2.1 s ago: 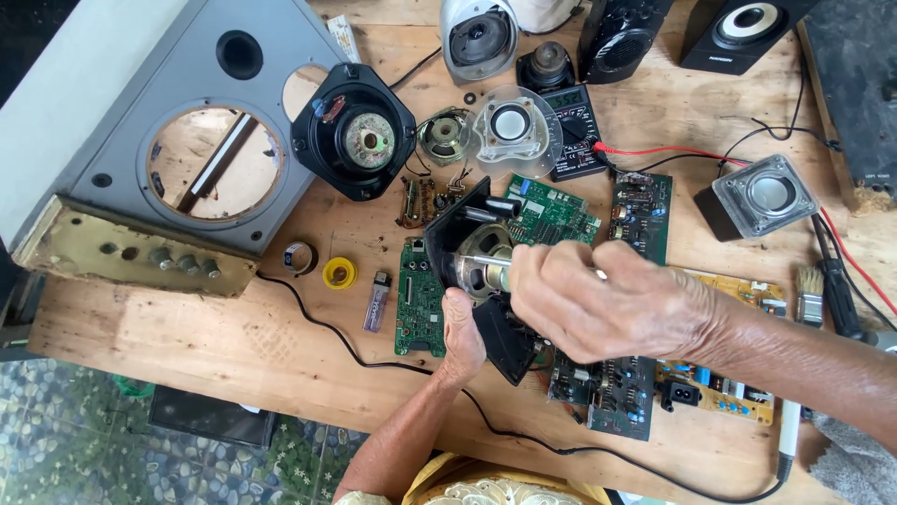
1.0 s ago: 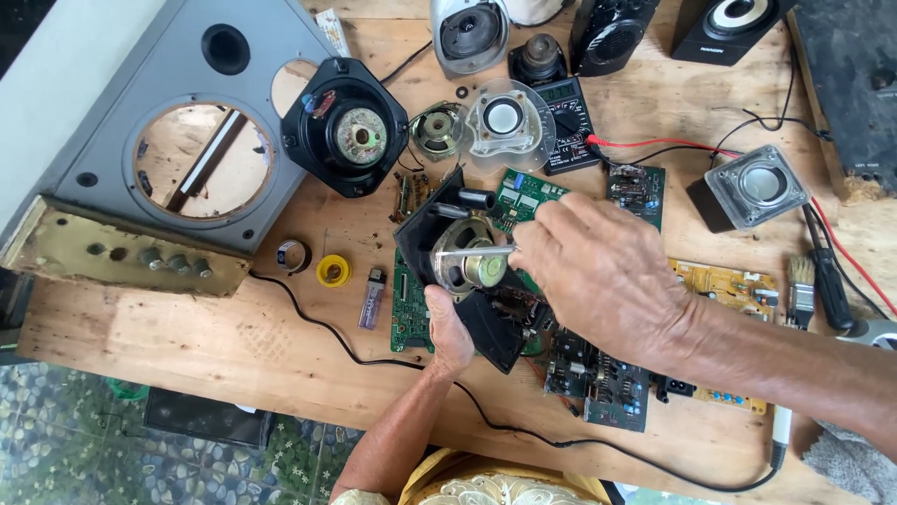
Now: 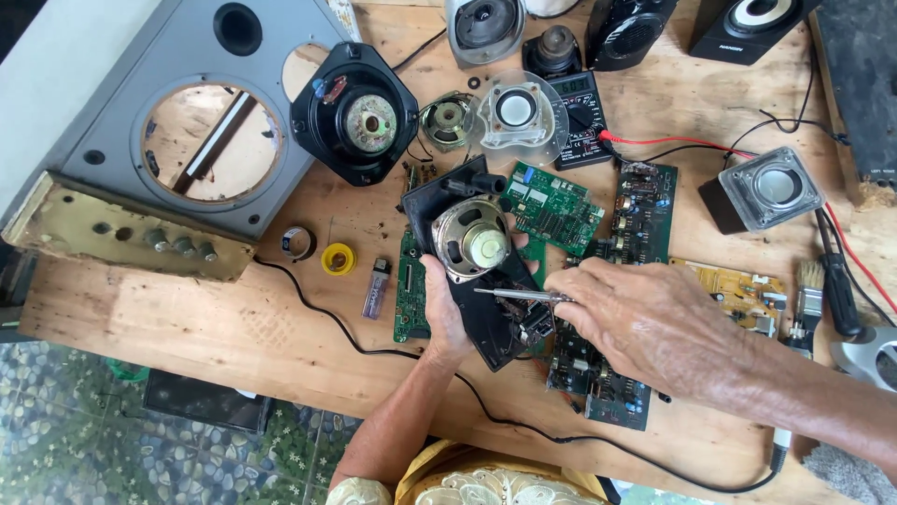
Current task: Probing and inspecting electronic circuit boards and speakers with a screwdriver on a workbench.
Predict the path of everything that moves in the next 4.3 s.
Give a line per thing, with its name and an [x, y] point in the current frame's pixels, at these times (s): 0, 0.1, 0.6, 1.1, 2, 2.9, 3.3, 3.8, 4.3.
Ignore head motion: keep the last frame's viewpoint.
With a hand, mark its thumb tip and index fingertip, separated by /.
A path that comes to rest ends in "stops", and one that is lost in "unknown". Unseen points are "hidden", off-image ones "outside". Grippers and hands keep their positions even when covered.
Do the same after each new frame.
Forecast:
clear-handled tester screwdriver: [549, 296] [545, 297] [527, 293] [503, 291] [526, 280] [603, 251] [593, 266] [547, 277] [539, 269]
left hand: [419, 254]/[486, 214] [419, 253]/[487, 213] [428, 258]/[487, 219] [440, 261]/[483, 236] [467, 261]/[489, 252] [419, 253]/[483, 210] [422, 257]/[490, 211] [428, 266]/[493, 216] [422, 259]/[487, 217]
right hand: [565, 310]/[553, 286] [559, 308]/[546, 281] [548, 304]/[539, 279] [544, 289]/[518, 273] [534, 274]/[556, 274] [609, 260]/[622, 248] [591, 273]/[602, 268] [573, 279]/[575, 278] [561, 285]/[561, 271]

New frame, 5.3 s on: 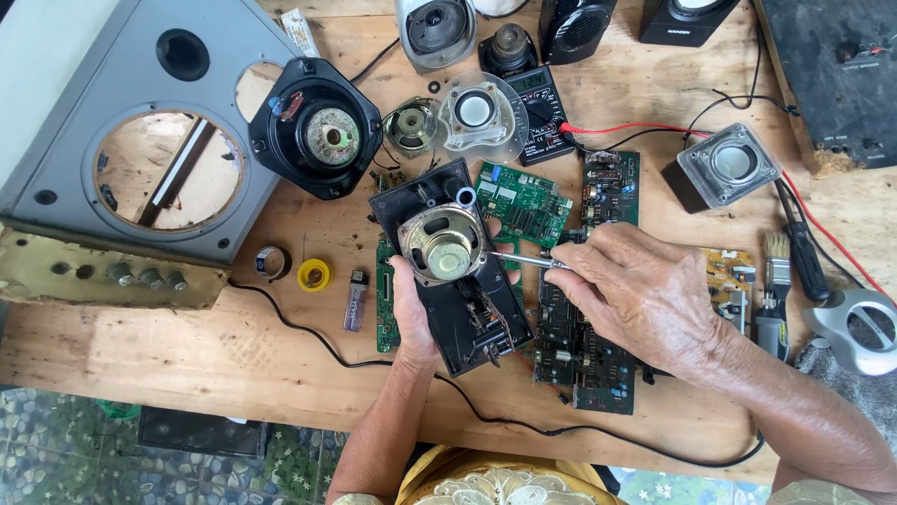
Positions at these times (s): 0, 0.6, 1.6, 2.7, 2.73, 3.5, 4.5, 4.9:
black speaker panel with driver and small circuit board: [450, 267] [445, 263] [448, 243] [453, 240] [454, 240] [454, 240] [468, 249] [457, 249]
clear-handled tester screwdriver: [552, 264] [531, 262] [559, 274] [579, 289] [579, 288] [551, 289] [573, 271] [570, 272]
left hand: [390, 251]/[461, 214] [386, 252]/[456, 212] [392, 231]/[461, 188] [408, 236]/[473, 186] [408, 236]/[472, 186] [408, 229]/[464, 183] [412, 231]/[491, 196] [409, 239]/[466, 196]
right hand: [560, 271]/[562, 255] [540, 268]/[541, 253] [572, 290]/[584, 271] [580, 305]/[584, 285] [579, 304]/[585, 284] [574, 316]/[566, 304] [582, 290]/[586, 273] [580, 292]/[586, 273]

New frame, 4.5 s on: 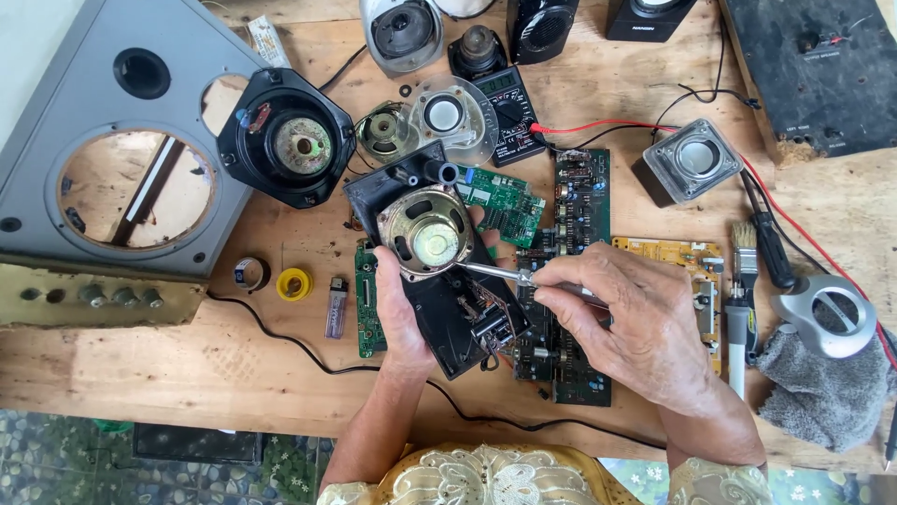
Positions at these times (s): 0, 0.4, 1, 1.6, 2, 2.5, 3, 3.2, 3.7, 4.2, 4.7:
black speaker panel with driver and small circuit board: [433, 260] [423, 260] [425, 260] [418, 260] [420, 261] [414, 259] [417, 253] [417, 236] [446, 224] [467, 221] [420, 234]
clear-handled tester screwdriver: [533, 279] [530, 281] [530, 280] [518, 286] [521, 285] [563, 300] [566, 308] [588, 309] [622, 294] [637, 303] [650, 275]
left hand: [375, 244]/[454, 206] [374, 253]/[431, 206] [381, 254]/[429, 208] [389, 267]/[419, 212] [384, 263]/[422, 210] [393, 271]/[425, 218] [387, 283]/[405, 263] [419, 282]/[411, 272] [417, 301]/[388, 175] [438, 290]/[417, 165] [342, 226]/[420, 175]
right hand: [543, 298]/[545, 282] [541, 299]/[544, 282] [538, 298]/[543, 281] [525, 300]/[529, 283] [526, 301]/[533, 279] [573, 322]/[581, 300] [577, 328]/[582, 313] [594, 327]/[602, 306] [634, 306]/[648, 288] [637, 334]/[647, 302] [665, 308]/[685, 268]

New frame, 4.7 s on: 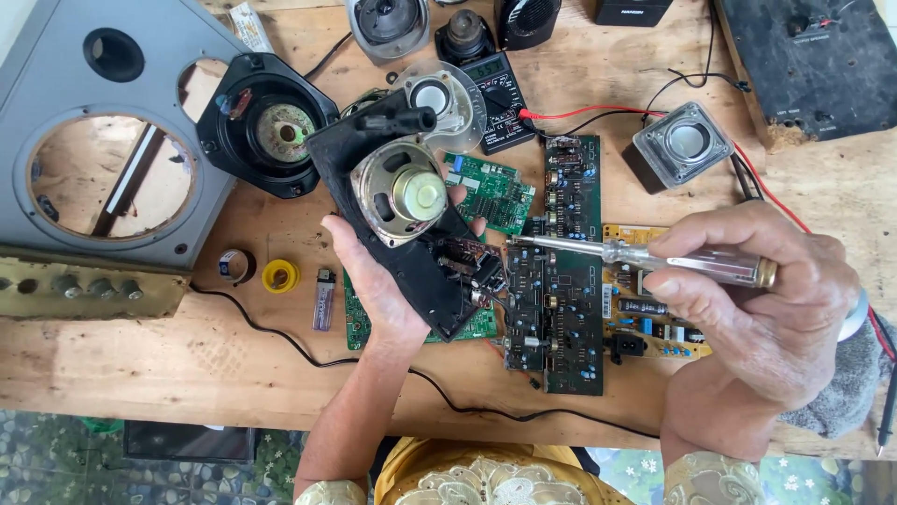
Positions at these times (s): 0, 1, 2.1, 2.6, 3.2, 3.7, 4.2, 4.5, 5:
black speaker panel with driver and small circuit board: [406, 217] [368, 231] [340, 149] [358, 149] [376, 150] [389, 151] [384, 146] [393, 146] [404, 150]
clear-handled tester screwdriver: [638, 255] [567, 275] [682, 214] [542, 222] [552, 223] [554, 230] [565, 233] [565, 244] [570, 246]
left hand: [326, 208]/[406, 157] [304, 247]/[371, 177] [268, 184]/[342, 82] [288, 187]/[369, 92] [307, 179]/[383, 98] [323, 176]/[393, 104] [327, 184]/[375, 98] [346, 194]/[386, 114] [373, 200]/[367, 113]
right hand: [653, 289]/[674, 247] [580, 302]/[574, 269] [641, 206]/[639, 193] [529, 239]/[530, 225] [547, 237]/[547, 228] [574, 233]/[560, 213] [566, 234]/[556, 217] [591, 256]/[563, 240] [597, 257]/[563, 236]

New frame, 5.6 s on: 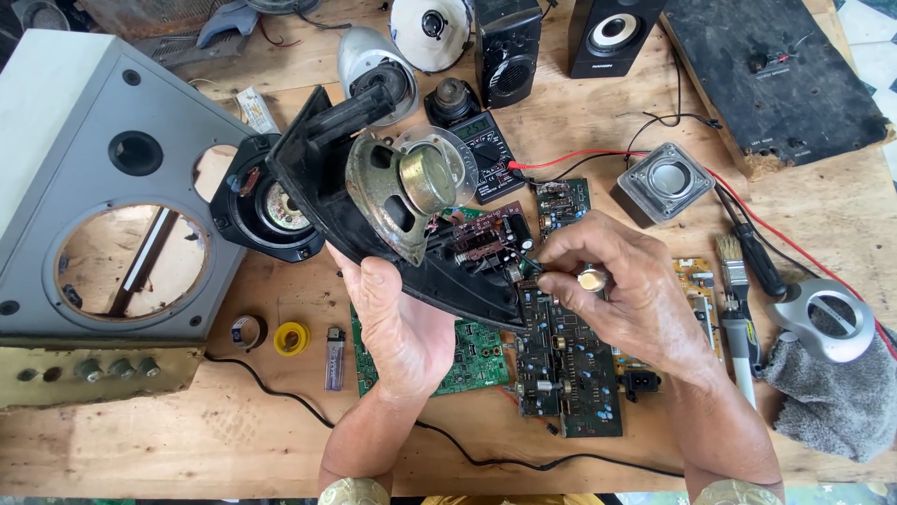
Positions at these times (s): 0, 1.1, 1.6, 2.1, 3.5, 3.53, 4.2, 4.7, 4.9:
black speaker panel with driver and small circuit board: [391, 219] [389, 219] [398, 219] [390, 218] [409, 226] stops
clear-handled tester screwdriver: [572, 275] [565, 293] [575, 269] [571, 263] [577, 282] [577, 282] [574, 275] [580, 279] [578, 286]
left hand: [379, 269]/[350, 197] [364, 261]/[349, 196] [377, 261]/[366, 191] [370, 263]/[379, 198] [390, 274]/[409, 201] [390, 274]/[408, 203] [378, 254]/[368, 200] [368, 250]/[410, 194] [359, 249]/[405, 196]
right hand: [544, 290]/[548, 266] [558, 278]/[535, 265] [560, 263]/[552, 255] [553, 262]/[547, 247] [548, 287]/[546, 271] [548, 286]/[546, 272] [539, 262]/[530, 254] [542, 286]/[522, 237] [539, 288]/[518, 243]

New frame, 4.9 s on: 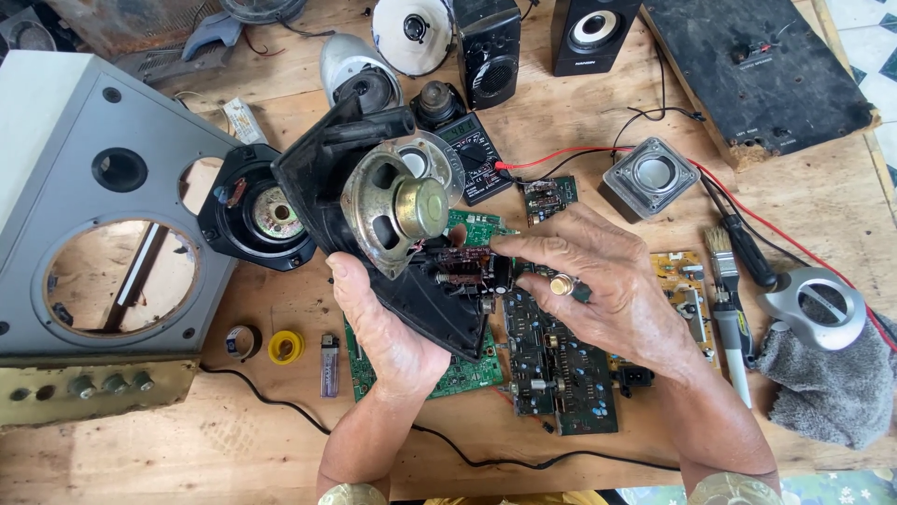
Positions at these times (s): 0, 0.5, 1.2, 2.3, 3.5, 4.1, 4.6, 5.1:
black speaker panel with driver and small circuit board: [388, 231] [398, 228] [382, 277] [377, 317] [395, 333] [399, 342] stops
clear-handled tester screwdriver: [561, 286] [563, 293] [519, 318] [470, 334] [471, 316] stops
left hand: [338, 258]/[384, 202] [348, 257]/[405, 197] [313, 295]/[403, 228] [326, 357]/[384, 290] [353, 366]/[411, 291] [358, 374]/[420, 296] [365, 370]/[428, 297] [361, 370]/[427, 298]
right hand: [523, 289]/[499, 246] [527, 286]/[498, 250] [481, 324]/[487, 317] [455, 332]/[461, 341] [468, 338]/[462, 326] stops

